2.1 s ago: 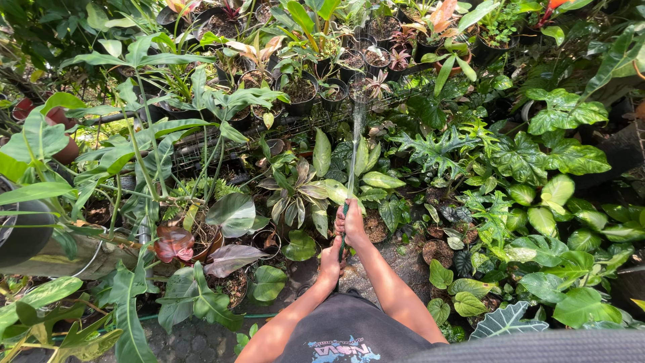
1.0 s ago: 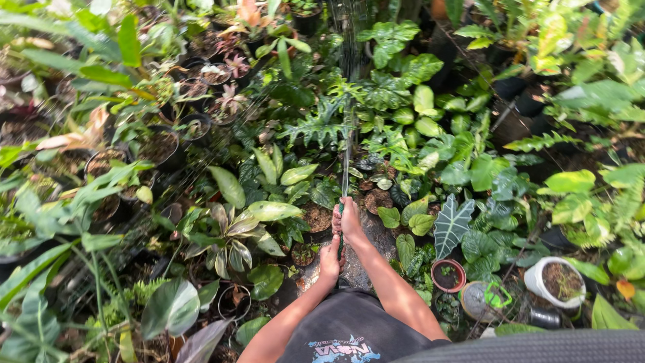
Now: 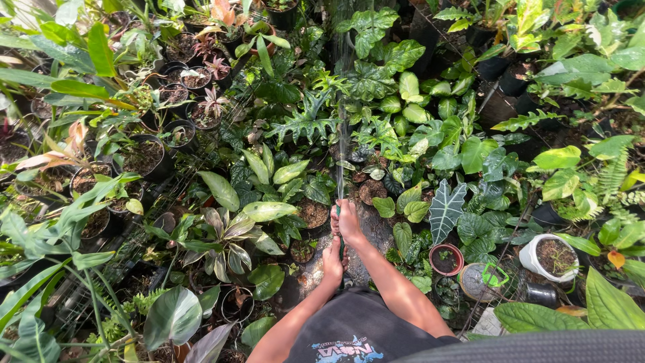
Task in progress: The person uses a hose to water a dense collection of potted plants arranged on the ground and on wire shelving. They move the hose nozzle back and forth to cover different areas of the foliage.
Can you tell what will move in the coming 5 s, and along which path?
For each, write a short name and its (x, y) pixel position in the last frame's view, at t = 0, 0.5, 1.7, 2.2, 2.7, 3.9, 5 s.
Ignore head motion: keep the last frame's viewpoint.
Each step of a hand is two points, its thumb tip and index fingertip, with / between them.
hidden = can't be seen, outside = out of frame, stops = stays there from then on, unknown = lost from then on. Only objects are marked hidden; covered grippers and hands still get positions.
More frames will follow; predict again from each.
green garden hose: (341, 236) (321, 237) (313, 232) (301, 237) (298, 239) (290, 249) (324, 238)
left hand: (335, 237)/(344, 253) (316, 239)/(327, 253) (308, 234)/(320, 246) (296, 238)/(310, 250) (293, 240)/(306, 253) (283, 249)/(299, 260) (317, 238)/(329, 251)
right hand: (341, 199)/(340, 217) (315, 199)/(316, 217) (304, 193)/(307, 212) (286, 200)/(293, 217) (283, 202)/(288, 220) (268, 214)/(275, 231) (315, 199)/(317, 218)

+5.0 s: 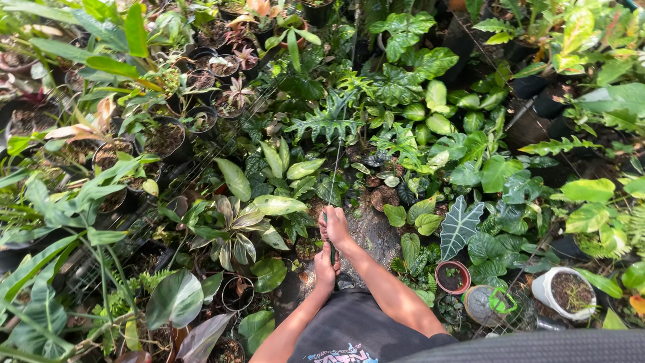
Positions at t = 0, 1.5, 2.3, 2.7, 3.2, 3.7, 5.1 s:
green garden hose: (332, 245) (352, 251) (332, 233) (327, 236) (329, 233) (324, 232) (323, 230)
left hand: (324, 243)/(335, 259) (344, 247)/(352, 265) (321, 226)/(337, 244) (319, 233)/(333, 250) (322, 233)/(336, 249) (317, 234)/(331, 251) (316, 232)/(328, 250)
right hand: (327, 205)/(327, 224) (354, 210)/(349, 228) (315, 186)/(319, 205) (311, 193)/(314, 211) (321, 192)/(321, 211) stops

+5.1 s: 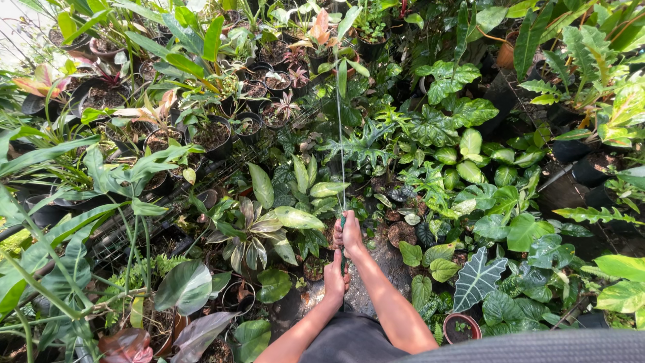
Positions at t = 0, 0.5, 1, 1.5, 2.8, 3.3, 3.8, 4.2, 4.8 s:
green garden hose: (343, 250) (344, 252) (345, 254) (345, 255) (342, 251) (334, 249) (320, 248) (311, 249) (300, 252)
left hand: (336, 250)/(344, 270) (337, 251)/(345, 271) (339, 252)/(345, 273) (339, 255)/(345, 276) (334, 251)/(341, 271) (327, 248)/(335, 268) (313, 248)/(323, 265) (304, 249)/(315, 267) (292, 252)/(305, 269)
right hand: (347, 212)/(342, 228) (351, 212)/(345, 228) (353, 215)/(348, 230) (354, 217)/(348, 231) (348, 212)/(343, 228) (337, 209)/(332, 225) (320, 206)/(318, 224) (308, 209)/(307, 225) (296, 210)/(294, 228)

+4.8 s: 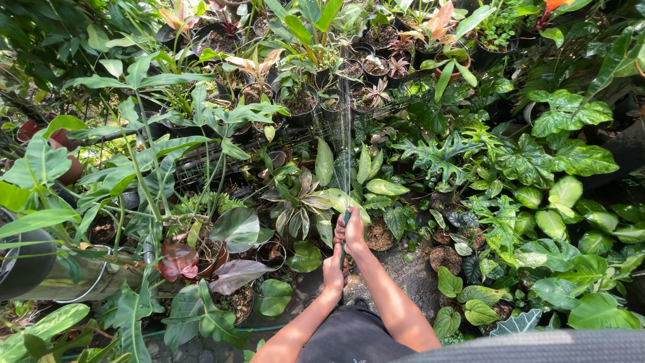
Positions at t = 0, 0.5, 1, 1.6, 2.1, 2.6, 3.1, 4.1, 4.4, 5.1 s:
green garden hose: (343, 248) (340, 249) (345, 253) (358, 260) (379, 269) (396, 282) (411, 295) (413, 294) (404, 286) (398, 281)
left hand: (336, 245)/(342, 265) (333, 247)/(339, 268) (338, 251)/(345, 271) (351, 257)/(355, 278) (372, 267)/(373, 289) (389, 275)/(387, 297) (407, 286)/(401, 307) (406, 288)/(400, 310) (397, 282)/(392, 303) (390, 275)/(387, 297)
right hand: (353, 207)/(345, 223) (347, 208)/(342, 225) (353, 211)/(348, 228) (371, 220)/(364, 237) (398, 234)/(388, 249) (422, 248)/(409, 261) (446, 266)/(430, 275) (446, 270)/(429, 278) (433, 259)/(419, 269) (429, 253)/(414, 263)

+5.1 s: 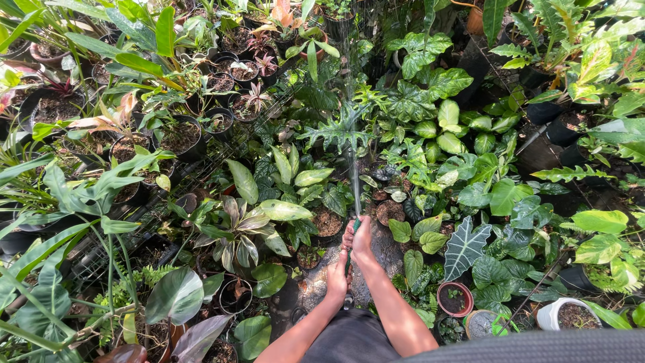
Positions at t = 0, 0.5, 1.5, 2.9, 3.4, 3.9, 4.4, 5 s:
green garden hose: (350, 253) (352, 252) (353, 251) (344, 248) (349, 245) (348, 246) (333, 240) (311, 226)
left hand: (341, 252)/(348, 272) (344, 251)/(349, 272) (344, 250)/(349, 269) (336, 250)/(346, 268) (341, 246)/(351, 265) (341, 247)/(353, 264) (327, 242)/(340, 259) (304, 229)/(318, 244)
right hand: (363, 215)/(355, 231) (366, 216)/(358, 230) (366, 215)/(357, 230) (351, 211)/(345, 227) (351, 207)/(348, 223) (347, 208)/(346, 224) (330, 202)/(330, 219) (303, 188)/(303, 204)

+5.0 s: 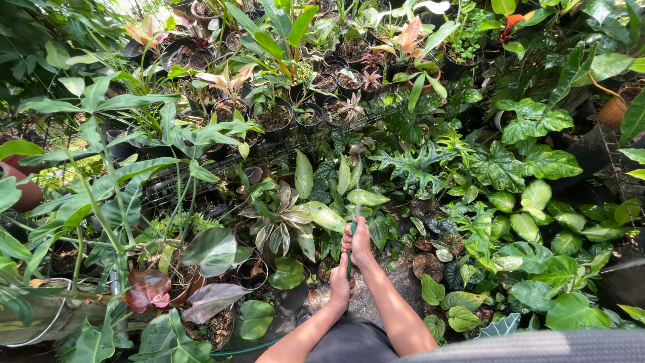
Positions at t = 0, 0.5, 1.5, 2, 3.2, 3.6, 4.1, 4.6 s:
green garden hose: (350, 256) (334, 248) (308, 246) (321, 245) (336, 242) (336, 240) stops
left hand: (342, 255)/(349, 276) (325, 248)/(336, 267) (300, 244)/(310, 262) (313, 245)/(323, 263) (329, 242)/(341, 254) (328, 241)/(342, 255) (331, 240)/(347, 253) (333, 239)/(348, 252)
right hand: (358, 217)/(352, 233) (338, 208)/(334, 224) (308, 204)/(305, 221) (318, 205)/(317, 221) (328, 202)/(330, 219) stops

